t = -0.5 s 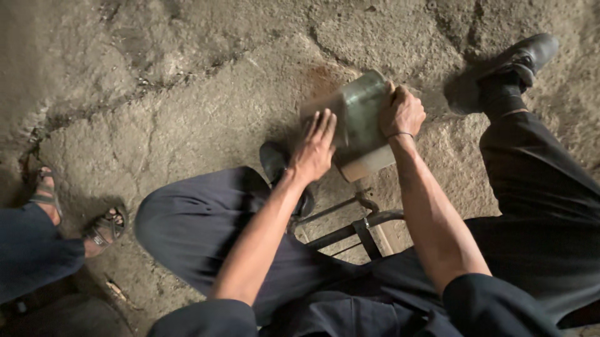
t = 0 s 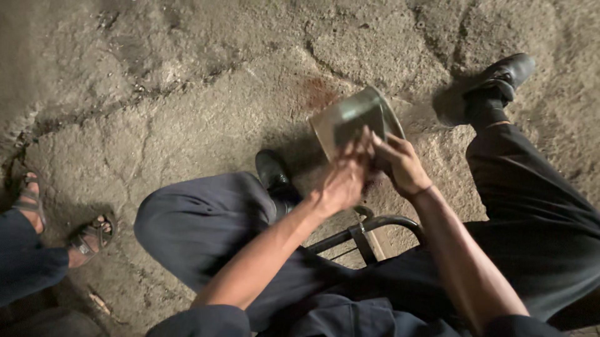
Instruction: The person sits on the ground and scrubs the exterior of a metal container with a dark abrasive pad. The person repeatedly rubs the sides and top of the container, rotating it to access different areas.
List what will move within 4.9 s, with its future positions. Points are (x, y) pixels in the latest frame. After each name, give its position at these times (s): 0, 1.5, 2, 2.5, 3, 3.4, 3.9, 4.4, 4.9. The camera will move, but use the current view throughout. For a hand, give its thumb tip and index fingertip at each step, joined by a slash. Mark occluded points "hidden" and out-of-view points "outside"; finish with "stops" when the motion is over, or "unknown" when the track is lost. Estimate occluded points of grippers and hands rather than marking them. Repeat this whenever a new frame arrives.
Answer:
cylindrical metal container: (356, 129) (331, 143) (333, 140) (337, 135) stops
dark abrasive pad: (369, 161) (403, 154) (368, 137) (369, 111) (376, 125) (376, 95) (377, 95) (382, 103) (385, 108)
left hand: (368, 157)/(371, 136) (283, 117)/(283, 129) (297, 106)/(299, 122) (299, 96)/(298, 110) (300, 94)/(298, 107) stops
right hand: (384, 142)/(369, 137) (415, 160)/(423, 150) (351, 156)/(368, 141) (348, 125)/(357, 102) (354, 137)/(359, 116) (358, 99)/(358, 87) (354, 89)/(358, 87) (359, 97)/(366, 101) (359, 108)/(365, 95)

